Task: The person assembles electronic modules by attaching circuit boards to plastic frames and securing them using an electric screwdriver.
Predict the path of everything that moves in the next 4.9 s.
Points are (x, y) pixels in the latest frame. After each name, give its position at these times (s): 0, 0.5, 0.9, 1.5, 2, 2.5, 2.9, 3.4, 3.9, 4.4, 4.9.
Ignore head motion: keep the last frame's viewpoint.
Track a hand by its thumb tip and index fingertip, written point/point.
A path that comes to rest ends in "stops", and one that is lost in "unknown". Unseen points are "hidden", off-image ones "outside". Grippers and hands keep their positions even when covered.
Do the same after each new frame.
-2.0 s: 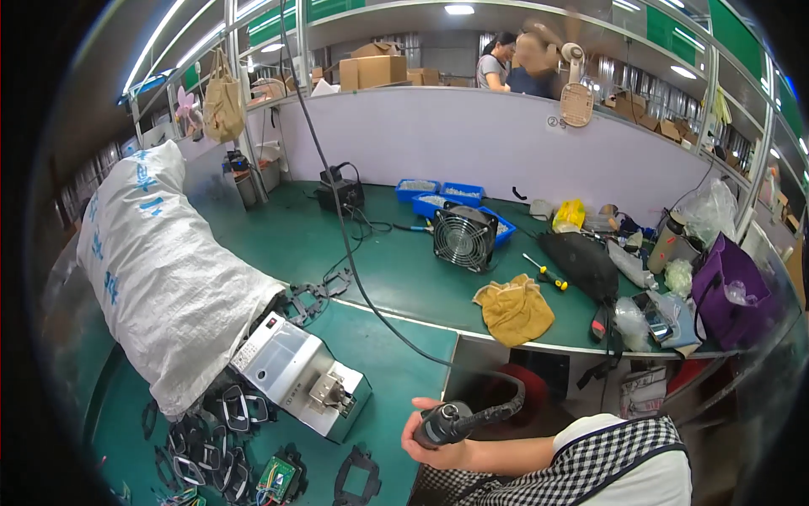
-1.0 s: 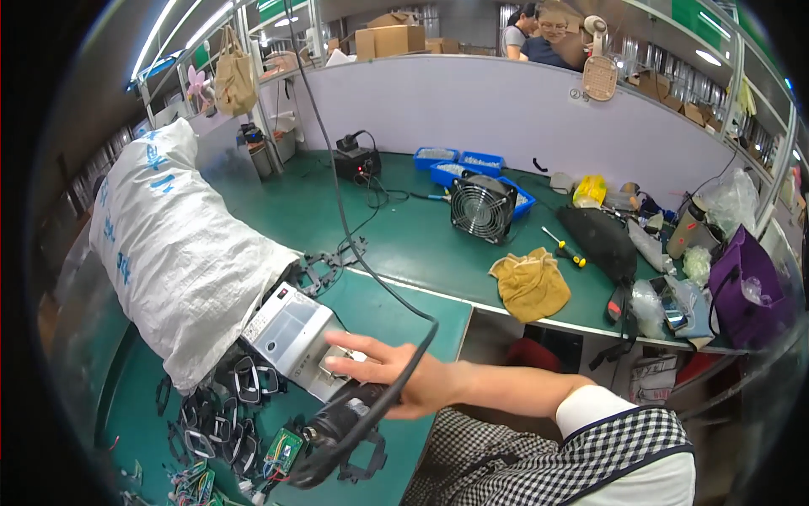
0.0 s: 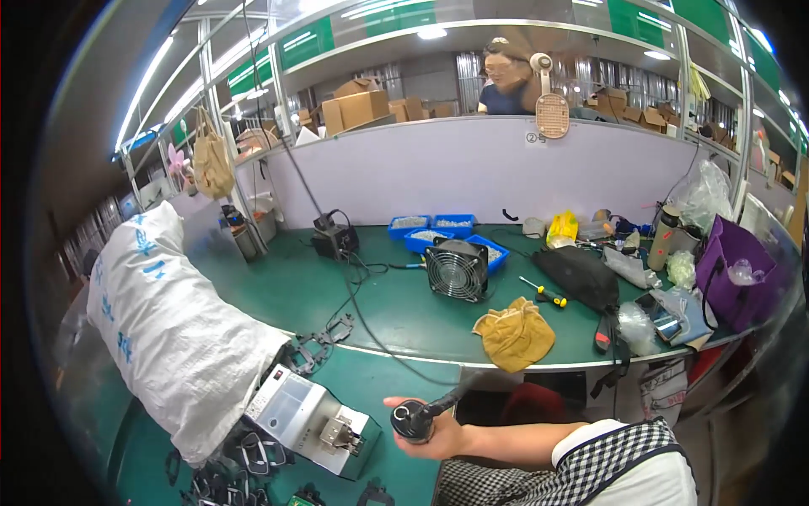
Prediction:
black electric screwdriver: (412, 421) (403, 434) (410, 436) (417, 443) (428, 433) (434, 435) (439, 439) (456, 419) (419, 384) (353, 384) (367, 412)
right hand: (399, 445)/(386, 402) (392, 458)/(386, 423) (397, 461)/(391, 430) (399, 464)/(394, 428) (406, 457)/(402, 423) (409, 457)/(407, 422) (409, 445)/(405, 422) (426, 440)/(427, 395) (382, 418)/(384, 357) (330, 435)/(305, 391) (343, 453)/(333, 398)

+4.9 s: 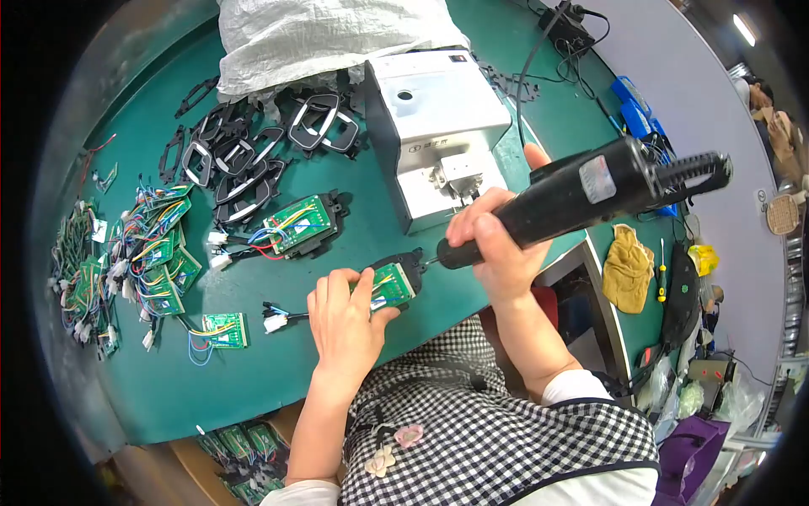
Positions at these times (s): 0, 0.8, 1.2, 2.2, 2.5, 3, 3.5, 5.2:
black electric screwdriver: (556, 202) (448, 217) (383, 221) (475, 260) (641, 216) (562, 110) (537, 231) (445, 258)
black plastic frame: (399, 276) hidden hidden (379, 299) (405, 285) (403, 288) (405, 283) hidden
left hand: (385, 314)/(368, 275) (405, 304)/(393, 269) (391, 302)/(376, 270) (367, 321)/(351, 289) (379, 312)/(372, 280) (381, 322)/(370, 290) (385, 313)/(373, 282) unknown
right hand: (477, 213)/(523, 145) (395, 253)/(404, 205) (376, 252)/(391, 189) (440, 288)/(473, 234) (575, 208)/(626, 163) (477, 151)/(524, 75) (443, 263)/(489, 184) (424, 287)/(457, 225)

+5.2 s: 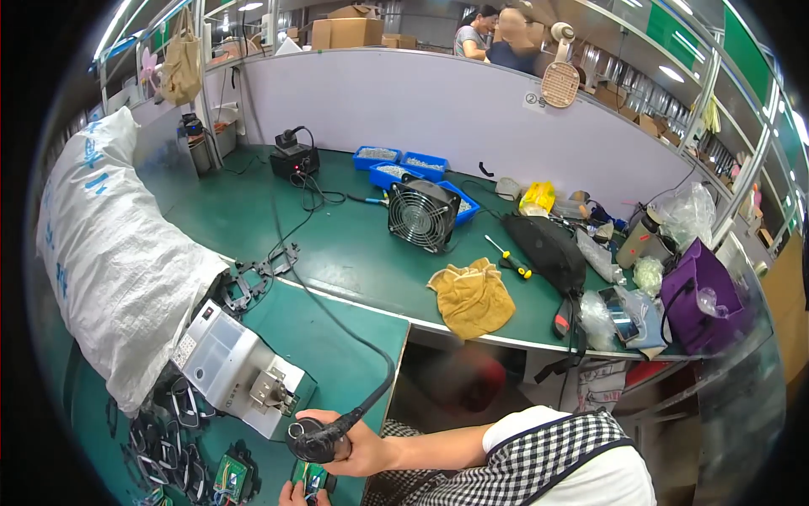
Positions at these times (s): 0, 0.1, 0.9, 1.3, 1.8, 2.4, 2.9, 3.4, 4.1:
black electric screwdriver: (316, 440) (315, 440) (311, 441) (311, 440) (313, 439) (313, 438) (343, 417) (294, 334) (268, 417)
green circuit board with wires: hidden hidden (309, 480) (309, 480) (310, 478) (309, 477) (315, 473) (325, 465) (323, 475)
black plastic frame: hidden hidden (318, 482) (317, 482) (319, 480) (318, 479) (321, 472) (331, 461) (335, 477)
right hand: (324, 465)/(301, 416) (323, 464)/(301, 417) (324, 467)/(297, 420) (323, 465)/(297, 418) (323, 463)/(300, 417) (324, 464)/(299, 417) (327, 455)/(310, 400) (256, 386)/(253, 313) (266, 469)/(238, 411)

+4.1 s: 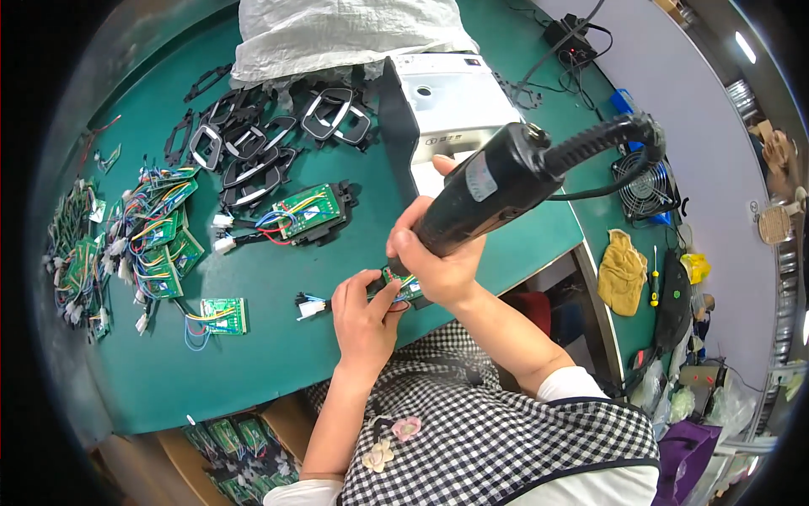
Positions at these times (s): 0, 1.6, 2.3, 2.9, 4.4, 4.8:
black electric screwdriver: (478, 192) (484, 97) (474, 93) (465, 94) (501, 249) (511, 251)
green circuit board with wires: (402, 285) (417, 269) (415, 271) (411, 270) (401, 265) (403, 266)
black plastic frame: (412, 296) (421, 271) (415, 274) (410, 273) (405, 260) (409, 260)
left hand: (398, 305)/(395, 286) (387, 302)/(378, 282) (384, 299)/(367, 280) (381, 296)/(362, 277) (390, 288)/(391, 279) (389, 291)/(392, 280)
right hand: (401, 235)/(443, 158) (460, 152)/(486, 98) (451, 155)/(481, 79) (448, 153)/(479, 80) (410, 277)/(460, 199) (409, 286)/(453, 197)

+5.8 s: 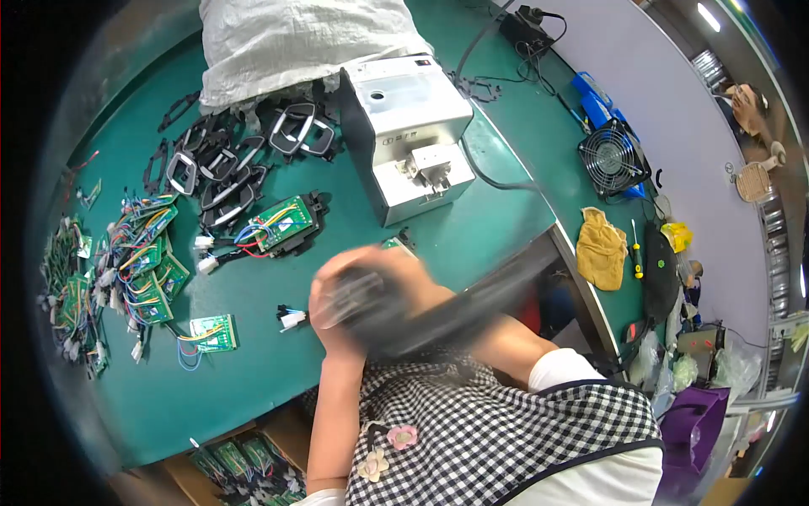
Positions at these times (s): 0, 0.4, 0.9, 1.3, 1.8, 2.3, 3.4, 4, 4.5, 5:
black electric screwdriver: (367, 306) (545, 229) (546, 236) (545, 230) (546, 242) (567, 146) (459, 205) (380, 230) (582, 118) (525, 199)
green circuit board with wires: (394, 247) (403, 270) (288, 215) stops
black plastic frame: (402, 240) (410, 267) (298, 216) stops
green circuit board with wires: (212, 333) (212, 333) (212, 333) (212, 333) (212, 333) (221, 311) (366, 301) (365, 315) (390, 288) (394, 280)
black plastic frame: hidden hidden hidden (187, 158) (359, 310) (359, 310) (376, 301) (387, 292) (396, 284) (402, 276)
left hand: (364, 288)/(353, 269) (396, 302)/(381, 263) (274, 243)/(258, 188) (189, 171)/(195, 165) (262, 320)/(248, 278) (239, 331)/(206, 299) (370, 331)/(351, 295) (370, 332)/(352, 302) (379, 317)/(364, 280) (388, 309)/(374, 270)
right hand: (359, 327)/(336, 275) (485, 242)/(516, 200) (493, 244)/(519, 207) (498, 239)/(519, 203) (490, 244)/(535, 202) (487, 145)/(538, 97) (377, 252)/(406, 171) (346, 281)/(342, 247) (496, 122)/(531, 91) (449, 231)/(491, 153)

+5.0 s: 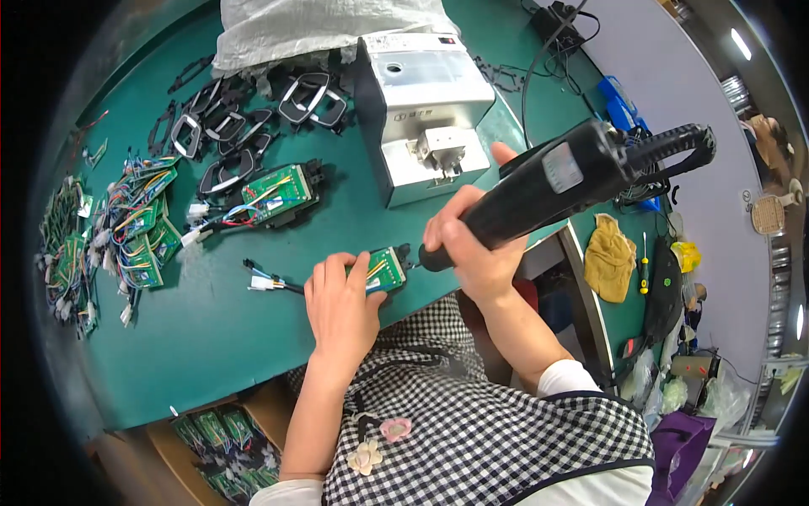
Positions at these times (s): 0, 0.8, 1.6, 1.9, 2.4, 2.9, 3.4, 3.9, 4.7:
black electric screwdriver: (531, 196) (395, 244) (522, 187) (412, 174) (347, 204) (536, 88) (494, 238) (375, 267) (477, 264)
green circuit board with wires: (382, 271) hidden (380, 279) (367, 290) (372, 276) (378, 262) stops
black plastic frame: (392, 267) hidden (387, 284) (384, 301) (386, 282) (388, 261) (385, 249) (383, 254) (381, 260)
left hand: (375, 299)/(363, 258) (368, 290)/(366, 266) (363, 305)/(358, 285) (367, 307)/(360, 291) (362, 303)/(357, 291) (367, 292)/(368, 277) (369, 281)/(372, 273) (373, 287)/(366, 263) (374, 282)/(348, 244)
right hand: (444, 224)/(499, 143) (380, 301)/(362, 233) (426, 215)/(479, 129) (331, 244)/(345, 166) (315, 277)/(305, 216) (464, 125)/(503, 68) (389, 270)/(436, 184) (339, 321)/(316, 261) (443, 283)/(473, 238)

